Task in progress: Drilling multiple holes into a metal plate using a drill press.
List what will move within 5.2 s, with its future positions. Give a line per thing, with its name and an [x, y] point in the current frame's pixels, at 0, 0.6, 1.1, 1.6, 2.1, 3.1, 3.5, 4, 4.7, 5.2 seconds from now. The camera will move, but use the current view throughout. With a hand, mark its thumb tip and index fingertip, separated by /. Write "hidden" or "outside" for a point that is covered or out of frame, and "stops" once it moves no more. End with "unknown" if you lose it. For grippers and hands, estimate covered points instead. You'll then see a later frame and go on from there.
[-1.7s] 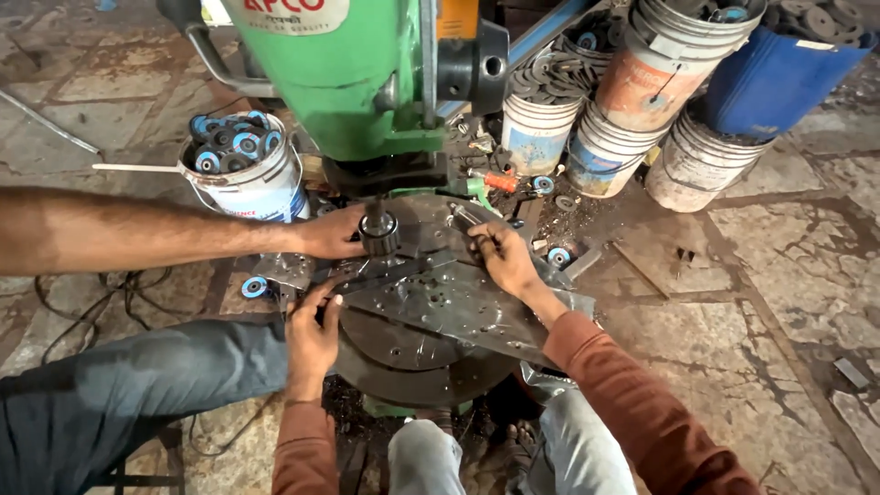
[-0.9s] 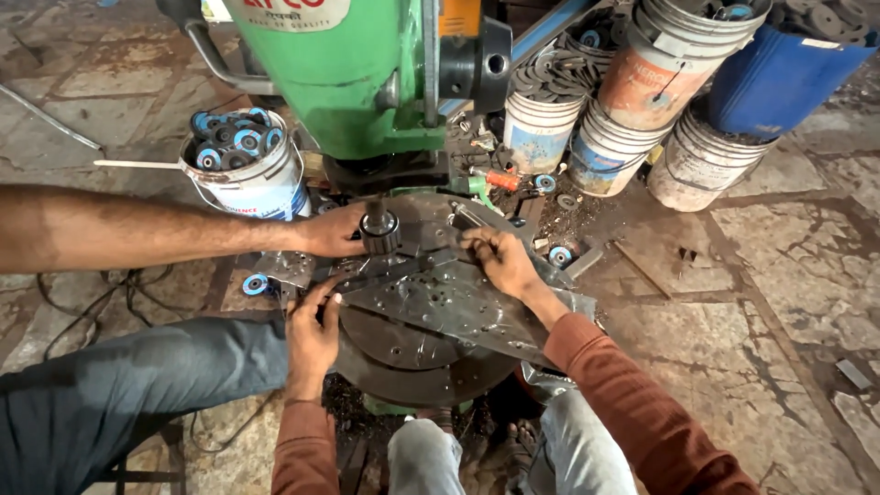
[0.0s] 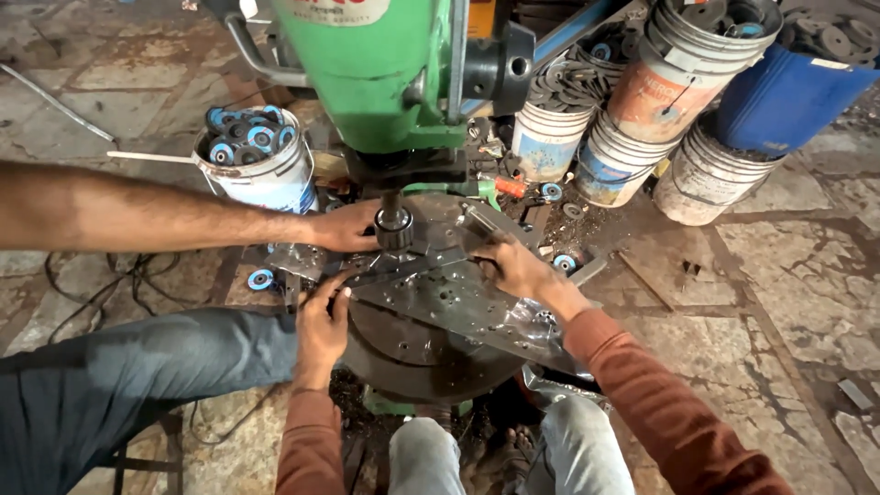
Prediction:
narrow dark metal strip: [408, 267] [406, 268] [406, 268] [406, 268] [413, 274] hidden hidden [398, 285] stops
left hand: [347, 291]/[349, 272] [345, 293]/[348, 270] [346, 291]/[348, 270] [343, 295]/[345, 273] [387, 303]/[386, 297] [371, 348]/[367, 336] [362, 351]/[370, 340] [381, 368]/[388, 350] [382, 357]/[386, 340] [383, 361]/[389, 341]
right hand: [490, 268]/[470, 249] [488, 269]/[469, 253] [486, 270]/[468, 253] [485, 269]/[465, 252] [483, 271]/[463, 247] [469, 292]/[468, 268] stops

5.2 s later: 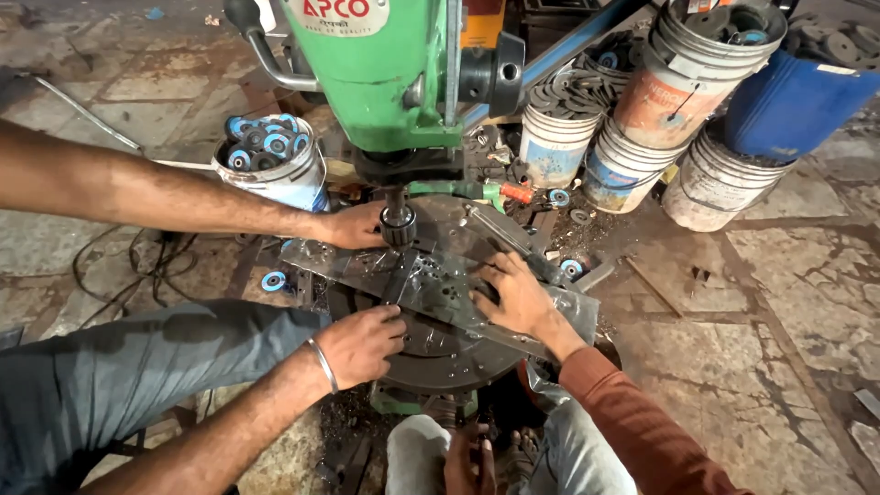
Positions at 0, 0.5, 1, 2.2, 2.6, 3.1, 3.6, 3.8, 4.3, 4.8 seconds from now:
left hand: [385, 367]/[392, 348] [387, 360]/[391, 351] [345, 280]/[364, 272] [381, 359]/[383, 356] [381, 317]/[408, 291] [367, 379]/[356, 370] [370, 379]/[370, 372] [369, 380]/[364, 373] [369, 369]/[369, 368] [370, 372]/[362, 371]
right hand: [476, 298]/[476, 273] [476, 296]/[478, 271] [537, 338]/[541, 304] [547, 344]/[544, 319] [521, 356]/[524, 330] [438, 358]/[436, 297] [434, 363]/[430, 297] [436, 349]/[438, 286] [437, 346]/[443, 286] [440, 343]/[445, 288]

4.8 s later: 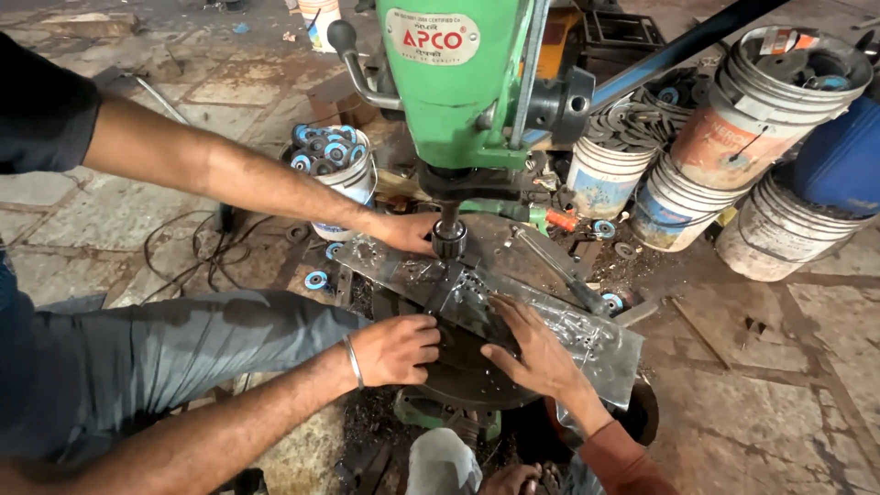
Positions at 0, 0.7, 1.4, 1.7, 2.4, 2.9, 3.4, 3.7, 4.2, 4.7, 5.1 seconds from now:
narrow dark metal strip: [443, 292] [443, 292] [443, 292] [443, 292] [443, 292] [443, 292] [473, 287] [475, 284] [464, 276] stops
left hand: [413, 371]/[406, 368] [360, 354]/[383, 351] [369, 324]/[416, 310] [397, 350]/[433, 334] [393, 307]/[395, 299] [395, 324]/[395, 317] [397, 322]/[392, 317] [398, 321]/[394, 313] [455, 332]/[438, 325] [463, 338]/[447, 331] [465, 339]/[447, 331]
right hand: [485, 352]/[494, 298] [494, 339]/[500, 297] [497, 335]/[503, 297] [496, 334]/[504, 296] [497, 337]/[507, 297] [499, 334]/[507, 297] [501, 311]/[508, 292] [502, 307]/[503, 293] [505, 311]/[505, 291] [516, 309]/[520, 277] [532, 297]/[527, 282]

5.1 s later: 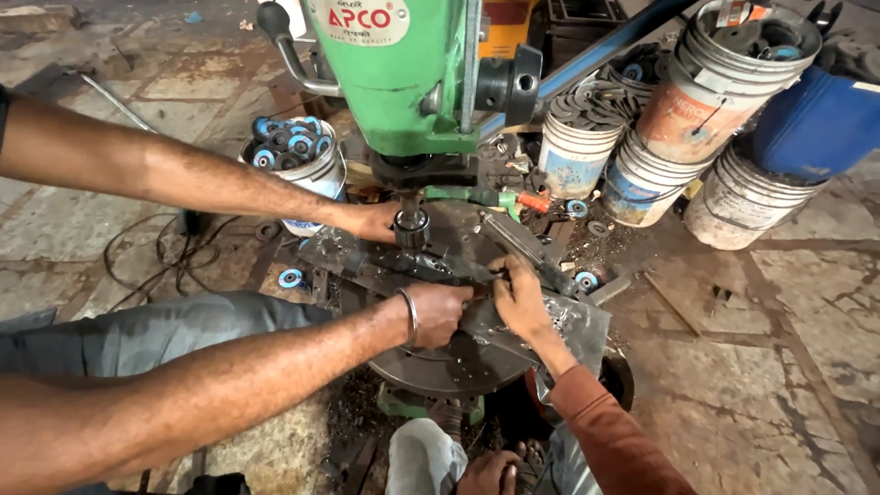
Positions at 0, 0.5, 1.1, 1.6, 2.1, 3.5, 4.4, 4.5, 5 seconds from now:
left hand: [440, 328]/[421, 322] [437, 334]/[419, 327] [437, 335]/[417, 327] [441, 330]/[429, 321] [451, 329]/[447, 318] [449, 340]/[435, 341] stops
right hand: [504, 282]/[498, 267] [503, 281]/[495, 267] [501, 279]/[493, 267] [500, 274]/[491, 260] [485, 234]/[481, 236] [512, 288]/[508, 286] [515, 284]/[512, 290] [516, 283]/[512, 290] [515, 282]/[506, 284]

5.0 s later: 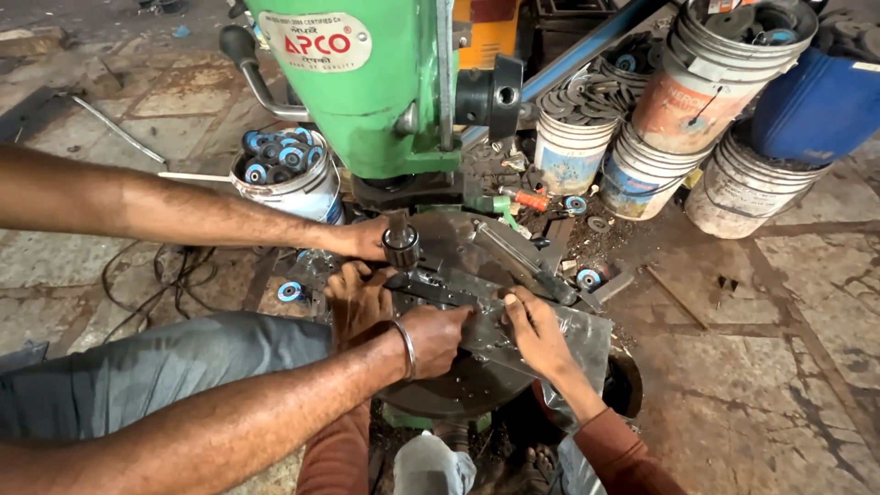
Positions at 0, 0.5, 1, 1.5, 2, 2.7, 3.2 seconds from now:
left hand: [437, 361]/[422, 357] [439, 361]/[425, 356] [447, 352]/[438, 354] [443, 354]/[434, 355] [449, 354]/[440, 353] [430, 350]/[423, 345] [411, 341]/[414, 331]
right hand: [509, 296]/[501, 298] [504, 301]/[497, 295] [495, 289]/[490, 279] [473, 285]/[464, 277] [470, 286]/[470, 275] [469, 282]/[453, 283] [473, 287]/[464, 279]

